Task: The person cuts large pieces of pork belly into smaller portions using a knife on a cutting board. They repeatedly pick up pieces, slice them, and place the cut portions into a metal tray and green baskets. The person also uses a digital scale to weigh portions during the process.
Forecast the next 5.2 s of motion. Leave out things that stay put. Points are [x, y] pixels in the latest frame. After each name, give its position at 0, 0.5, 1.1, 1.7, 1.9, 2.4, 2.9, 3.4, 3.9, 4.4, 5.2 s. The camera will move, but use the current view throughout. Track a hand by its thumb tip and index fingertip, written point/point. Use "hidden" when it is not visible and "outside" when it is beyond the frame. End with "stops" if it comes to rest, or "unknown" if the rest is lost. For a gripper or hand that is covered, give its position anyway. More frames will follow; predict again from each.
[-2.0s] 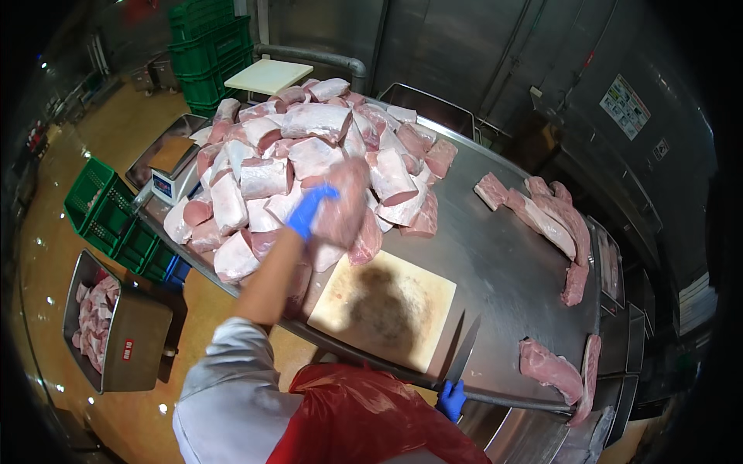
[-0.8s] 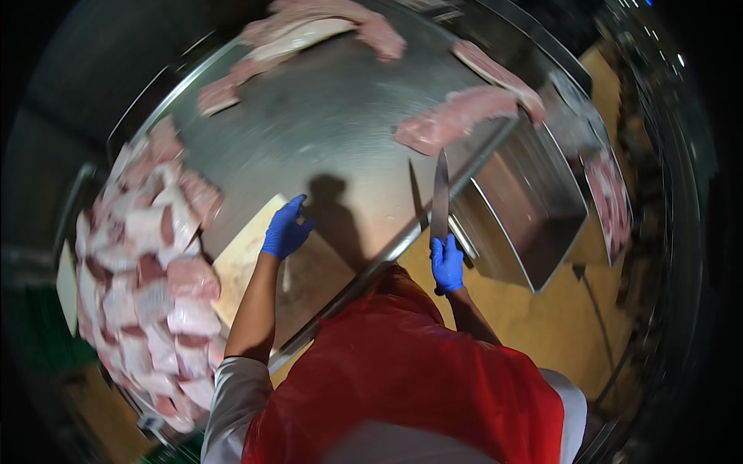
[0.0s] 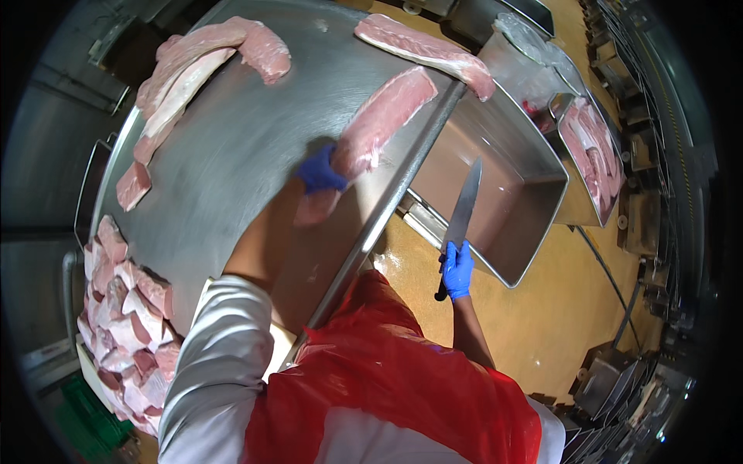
large black-handled knife: [461, 218] [365, 226] [280, 323] [231, 347] [263, 351] [267, 346] [285, 317] [293, 297] [267, 299] [257, 328] [287, 327]
long pork slab: [369, 133] [289, 276] [245, 332] [238, 328] [241, 328] [235, 312] [235, 312] [235, 312] [222, 306] [238, 326] [239, 294]
cut pork portion: hidden hidden hidden hidden hidden [238, 364] [156, 410] hidden hidden hidden hidden
left hand: [343, 181]/[341, 149] [271, 329]/[278, 315] [224, 418]/[226, 410] [261, 366]/[218, 355] [259, 367]/[220, 354] [253, 364]/[219, 355] [146, 416]/[148, 404] [154, 342]/[145, 334] [232, 338]/[214, 318] [261, 346]/[217, 344] [248, 352]/[222, 338]
right hand: [450, 243]/[450, 247] [367, 253]/[371, 253] [308, 342]/[312, 338] [260, 360]/[259, 354] [295, 368]/[294, 360] [288, 357]/[280, 348] [317, 339]/[321, 330] [326, 322]/[326, 313] [295, 317]/[302, 309] [291, 337]/[294, 335] [316, 336]/[312, 330]

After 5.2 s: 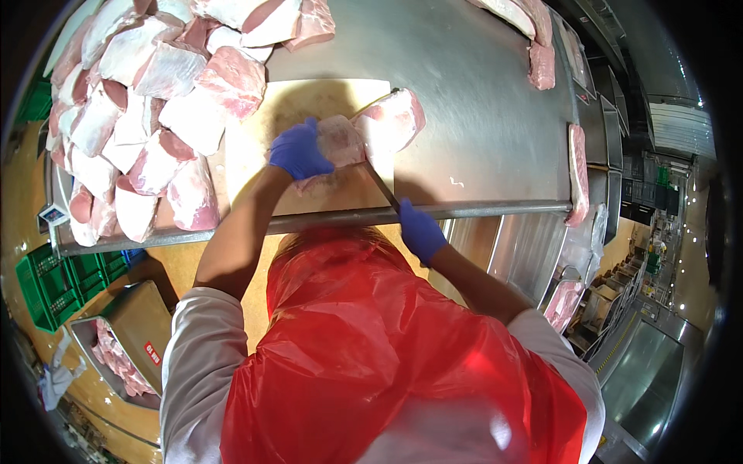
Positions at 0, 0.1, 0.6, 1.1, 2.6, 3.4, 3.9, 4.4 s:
large black-handled knife: [383, 188] [397, 206] [390, 163] [396, 160] [450, 172] [531, 188] [592, 181] [558, 165]
cut pork portion: [325, 147] [311, 144] [139, 75] outside hidden hidden hidden hidden
long pork slab: [578, 174] [578, 174] [578, 174] [578, 174] [578, 174] [578, 174] [568, 164] [542, 158]
left hand: [328, 166]/[311, 125] [307, 159]/[296, 134] [88, 82]/[109, 64] [376, 122]/[354, 80] [361, 70]/[361, 54] [525, 29]/[528, 23] [537, 93]/[539, 87] [524, 147]/[522, 150]
right hand: [404, 220]/[406, 213] [427, 241]/[426, 234] [403, 209]/[408, 200] [398, 200]/[406, 203] [443, 204]/[453, 201] [520, 196]/[518, 201] [590, 182]/[585, 188] [558, 171]/[550, 177]

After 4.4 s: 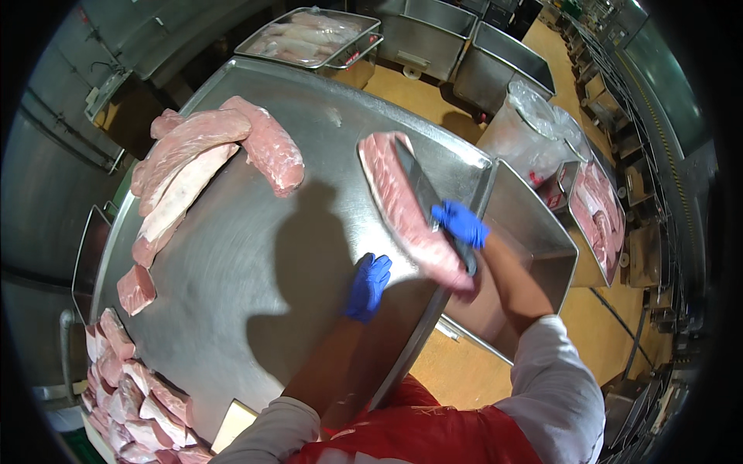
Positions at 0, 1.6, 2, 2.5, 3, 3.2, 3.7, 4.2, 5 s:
large black-handled knife: [426, 197] [312, 435] [280, 397] [272, 462] outside [282, 460] [324, 461] [260, 460] [263, 461]
long pork slab: [406, 215] [268, 437] [275, 445] [276, 454] [277, 447] [278, 447] [278, 435] stops
cut pork portion: hidden hidden hidden hidden hidden hidden outside [263, 463] outside
left hand: [370, 262]/[378, 254] [218, 437]/[205, 425] outside outside outside outside outside outside/[257, 462] outside
right hand: [433, 210]/[436, 217] [320, 443]/[317, 441] [290, 413]/[285, 404] outside outside outside outside outside outside/[272, 461]

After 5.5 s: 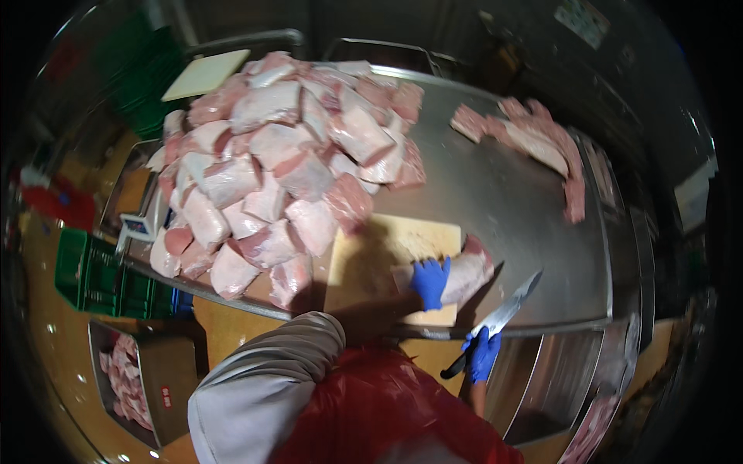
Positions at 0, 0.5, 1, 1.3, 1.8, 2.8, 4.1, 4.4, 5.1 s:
large black-handled knife: [499, 318] [463, 315] [422, 301] [427, 330] [426, 336] [466, 291] [501, 292] [485, 308] [550, 314]
long pork slab: [450, 278] [438, 287] [421, 294] [418, 296] [441, 292] [441, 292] [352, 86] [376, 128] hidden
cut pork portion: hidden hidden hidden hidden [387, 280] [224, 111] [227, 131] stops
left hand: [440, 275]/[442, 259] [414, 312]/[411, 276] [399, 322]/[398, 274] [406, 320]/[403, 283] [395, 298]/[387, 272] [223, 99]/[201, 98] [347, 93]/[347, 86] [392, 133]/[386, 117] [488, 201]/[492, 190]
right hand: [485, 330]/[485, 326] [456, 348]/[461, 350] [429, 338]/[431, 336] [432, 366]/[437, 360] [439, 373]/[442, 364] [455, 316]/[459, 319] [493, 304]/[491, 294] [477, 316]/[475, 310] [543, 316]/[537, 317]

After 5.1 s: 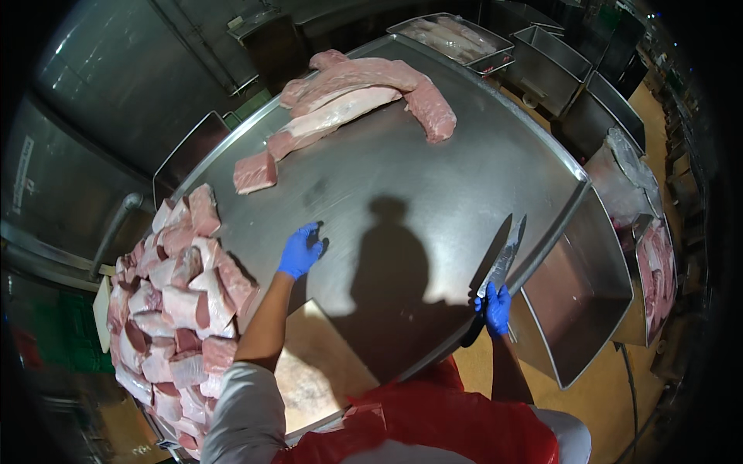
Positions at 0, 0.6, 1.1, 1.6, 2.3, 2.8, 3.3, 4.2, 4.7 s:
large black-handled knife: [499, 270] [522, 249] [515, 251] [533, 275] [474, 345] [307, 352] [348, 373] [392, 341] [378, 319]
long pork slab: [353, 78] [374, 78] [372, 137] [367, 198] [320, 339] [313, 361] [325, 346] [336, 321] [333, 318]
cut pork portion: hidden hidden hidden hidden hidden hidden hidden [229, 335] [256, 341]
left hand: [321, 240]/[317, 222] [360, 63]/[344, 63] [378, 171]/[371, 142] [354, 245]/[339, 198] [315, 384]/[280, 353] [300, 406]/[266, 390] [328, 382]/[286, 361] [241, 342]/[216, 326] [338, 344]/[311, 319]
right hand: [491, 283]/[487, 286] [506, 279]/[503, 280] [500, 281]/[499, 283] [523, 292]/[520, 292] [468, 362]/[468, 358] [338, 372]/[336, 362] [378, 392]/[373, 385] [418, 366]/[425, 361] [406, 343]/[409, 337]

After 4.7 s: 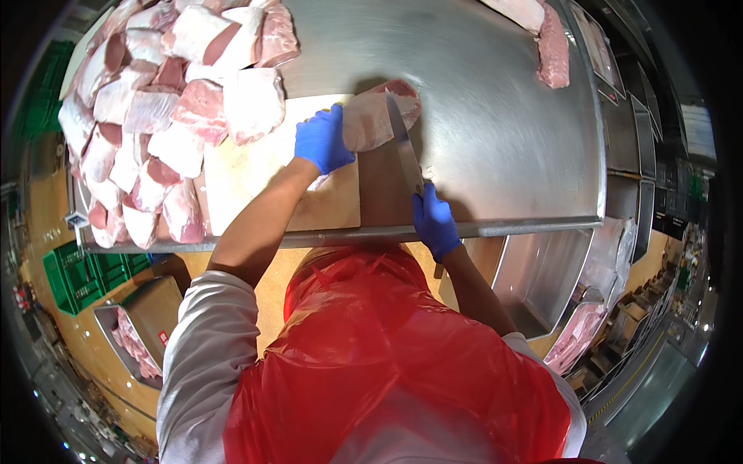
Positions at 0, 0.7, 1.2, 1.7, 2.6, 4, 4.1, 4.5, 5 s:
large black-handled knife: [406, 157] [343, 186] [356, 212] [318, 169] [313, 161] [456, 189] [461, 194] [437, 163] [411, 184]
long pork slab: [362, 125] [308, 187] [313, 189] [318, 178] [345, 163] [316, 169] [294, 189] [95, 204] [87, 194]
cut pork portion: hidden hidden hidden hidden [219, 204] [106, 208] [106, 208] hidden hidden
left hand: [346, 155]/[336, 113] [304, 222]/[265, 172] [303, 229]/[274, 174] [309, 205]/[290, 169] [200, 226]/[207, 210] [313, 172]/[323, 153] [294, 205]/[295, 197] [89, 198]/[93, 184] [104, 178]/[84, 190]
right hand: [416, 198]/[423, 195] [369, 230]/[374, 228] [379, 256]/[387, 250] [349, 210]/[347, 194] [325, 202]/[333, 188] [441, 211]/[444, 213] [446, 219]/[451, 214] [429, 187]/[434, 184] [406, 210]/[411, 208]

